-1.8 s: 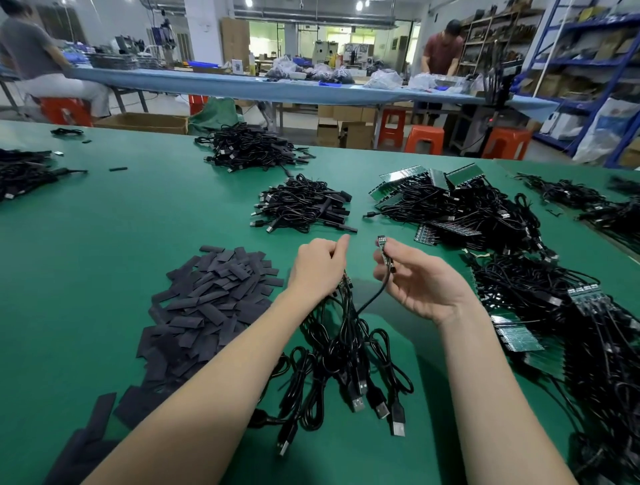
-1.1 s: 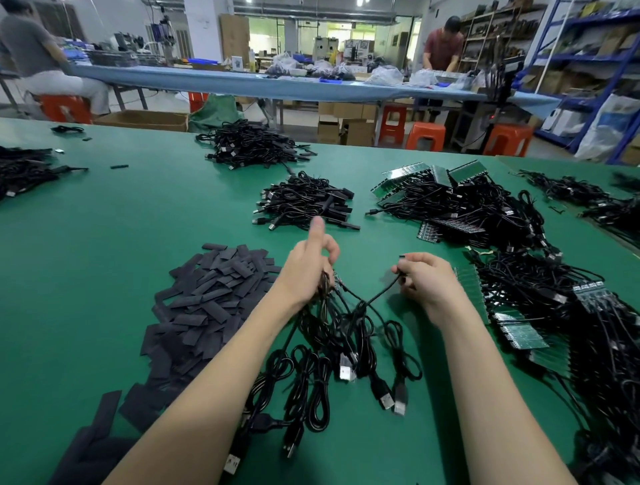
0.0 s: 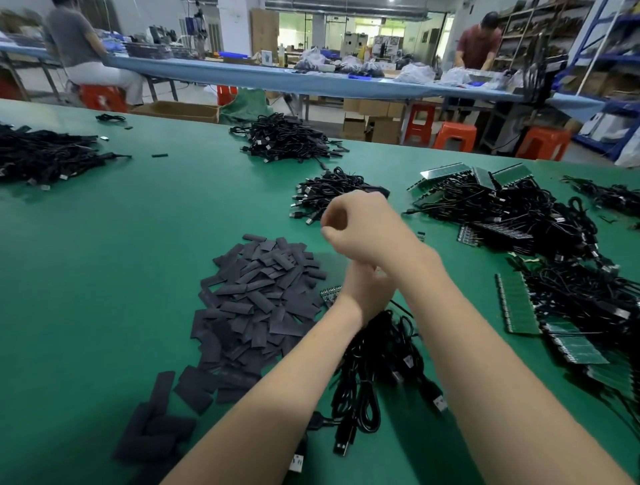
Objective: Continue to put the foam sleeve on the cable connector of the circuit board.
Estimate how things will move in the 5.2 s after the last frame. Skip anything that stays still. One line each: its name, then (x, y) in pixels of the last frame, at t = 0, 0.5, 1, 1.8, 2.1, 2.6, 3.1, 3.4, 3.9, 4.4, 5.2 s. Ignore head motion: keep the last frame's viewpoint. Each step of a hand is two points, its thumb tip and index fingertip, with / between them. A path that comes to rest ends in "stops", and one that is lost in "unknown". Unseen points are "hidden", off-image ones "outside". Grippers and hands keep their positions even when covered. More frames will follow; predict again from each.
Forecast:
dark grey foam sleeve: hidden hidden (395, 197) (434, 231) (434, 235) (440, 242) (438, 243) (434, 246) (435, 244) (436, 246) (431, 253)
right hand: (327, 226)/(321, 227) (304, 251)/(308, 241) (389, 201)/(397, 201) (433, 227)/(432, 228) (432, 232)/(426, 234) (437, 246)/(432, 241) (434, 250)/(430, 241) (430, 253)/(423, 245) (430, 250)/(424, 238) (433, 248)/(427, 243) (423, 256)/(416, 254)

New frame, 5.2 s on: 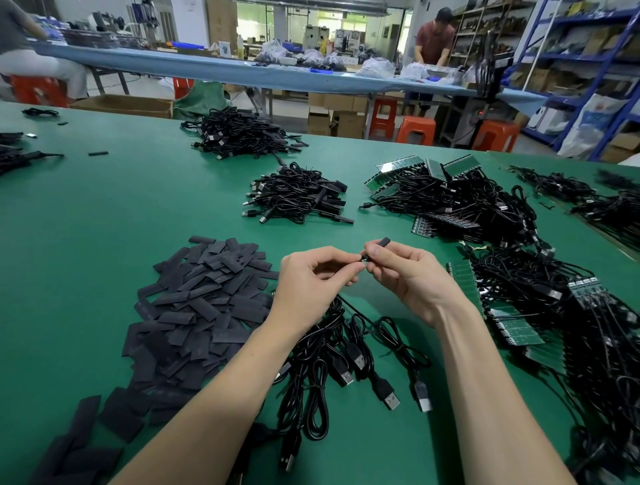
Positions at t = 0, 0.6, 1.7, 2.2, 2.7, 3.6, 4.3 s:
black USB cable with small circuit board: (350, 329) (349, 328) (342, 319) (341, 314) (315, 227) (296, 207) hidden
black USB cable with small circuit board: (400, 347) (400, 347) (400, 347) (400, 347) (400, 347) (400, 347) (383, 343)
dark grey foam sleeve: (378, 247) (372, 254) (363, 239) (395, 229) (386, 193) hidden hidden
circuit board strip with attached black cables: (313, 370) (313, 370) (313, 370) (313, 370) (313, 370) (313, 370) (300, 355)
left hand: (361, 266)/(362, 260) (362, 273)/(355, 266) (352, 259)/(350, 256) (358, 281)/(351, 282) (338, 213)/(343, 212) (332, 249)/(326, 255) (314, 230)/(303, 273)
right hand: (369, 250)/(364, 249) (365, 260)/(357, 260) (363, 234)/(364, 221) (390, 224)/(398, 217) (398, 230)/(385, 236) (333, 269)/(337, 276) (324, 268)/(326, 269)

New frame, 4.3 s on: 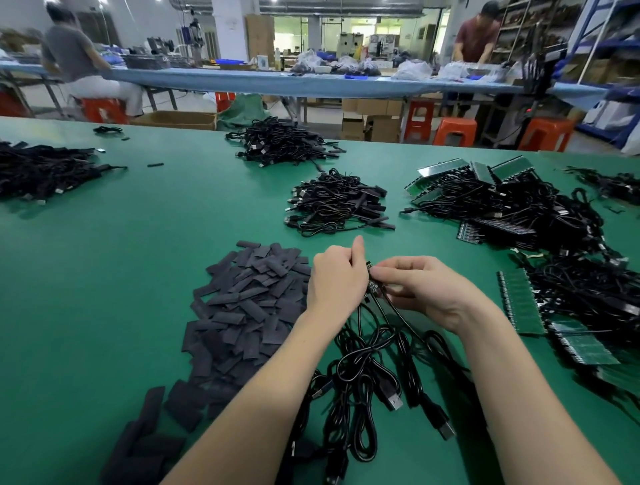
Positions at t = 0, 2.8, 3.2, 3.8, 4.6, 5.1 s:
black USB cable with small circuit board: (440, 355) hidden (426, 336) stops
dark grey foam sleeve: hidden hidden (367, 207) (402, 238) (412, 237) (438, 231)
circuit board strip with attached black cables: (355, 362) (357, 377) stops
right hand: (368, 274)/(371, 276) (314, 262)/(308, 256) (360, 215)/(375, 215) (400, 252)/(407, 247) (397, 253)/(413, 253) (424, 236)/(428, 230)

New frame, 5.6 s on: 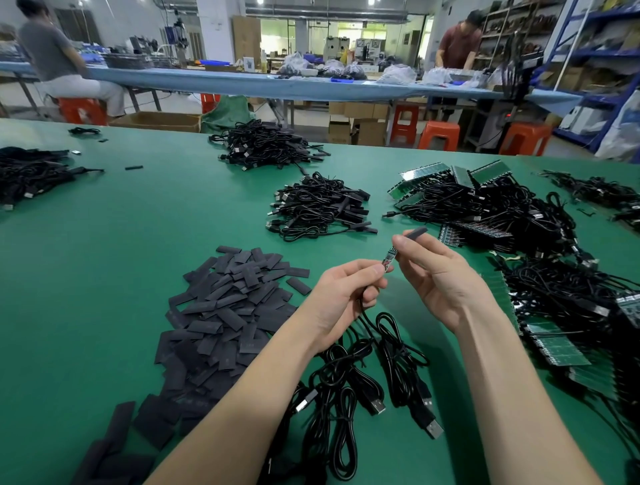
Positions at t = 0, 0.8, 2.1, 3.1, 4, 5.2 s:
dark grey foam sleeve: (412, 237) (405, 240) (399, 251) stops
left hand: (382, 270)/(392, 271) (379, 270)/(384, 272) (384, 271)/(367, 276) (386, 268)/(377, 270) stops
right hand: (399, 240)/(403, 233) (390, 251)/(390, 229) (393, 259)/(384, 255) (388, 255)/(381, 250) (387, 253)/(383, 233) (400, 248)/(385, 243)

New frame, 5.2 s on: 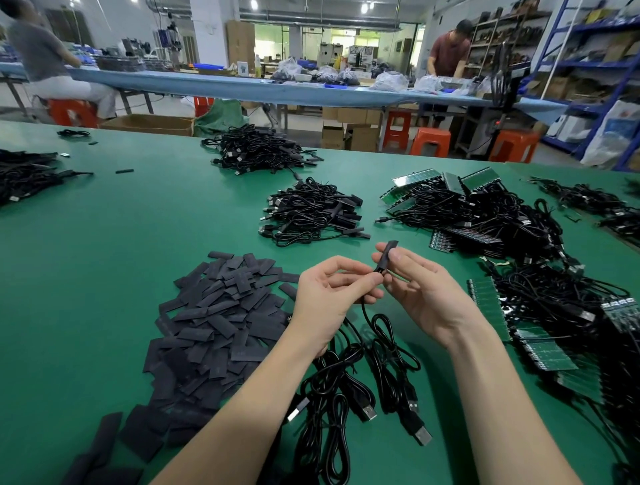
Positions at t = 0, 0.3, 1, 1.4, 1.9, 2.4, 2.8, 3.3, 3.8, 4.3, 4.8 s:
right hand: (391, 254)/(376, 248) (389, 258)/(378, 255) (385, 263)/(372, 260) (382, 249)/(376, 229) (377, 255)/(375, 233) (377, 253)/(376, 233) (380, 249)/(380, 232) (384, 250)/(381, 232) (376, 255)/(376, 228) (378, 253)/(377, 232) (389, 249)/(383, 235)

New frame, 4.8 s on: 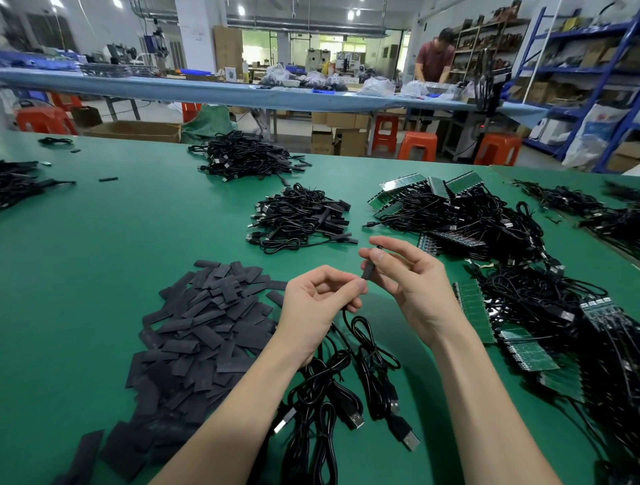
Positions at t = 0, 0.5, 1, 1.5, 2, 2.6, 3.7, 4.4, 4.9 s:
black USB cable with small circuit board: (370, 346) (370, 345) (370, 344) (364, 338) (363, 339) (365, 339) (371, 336) (325, 218) (314, 228)
dark grey foam sleeve: (371, 265) (371, 257) (373, 261) (374, 258) (372, 260) (371, 260) (385, 255) (368, 187) (342, 237)
left hand: (361, 285)/(358, 284) (359, 283)/(359, 282) (361, 282)/(360, 284) (355, 278)/(360, 280) (356, 283)/(359, 287) (357, 283)/(359, 290) (366, 272)/(364, 281) (348, 180)/(346, 186) (309, 227)/(307, 229)
right hand: (373, 255)/(368, 241) (364, 262)/(365, 233) (372, 253)/(368, 236) (373, 262)/(367, 244) (366, 269)/(352, 262) (364, 265)/(352, 257) (390, 245)/(388, 236) (376, 257)/(373, 251) (368, 259)/(359, 257)

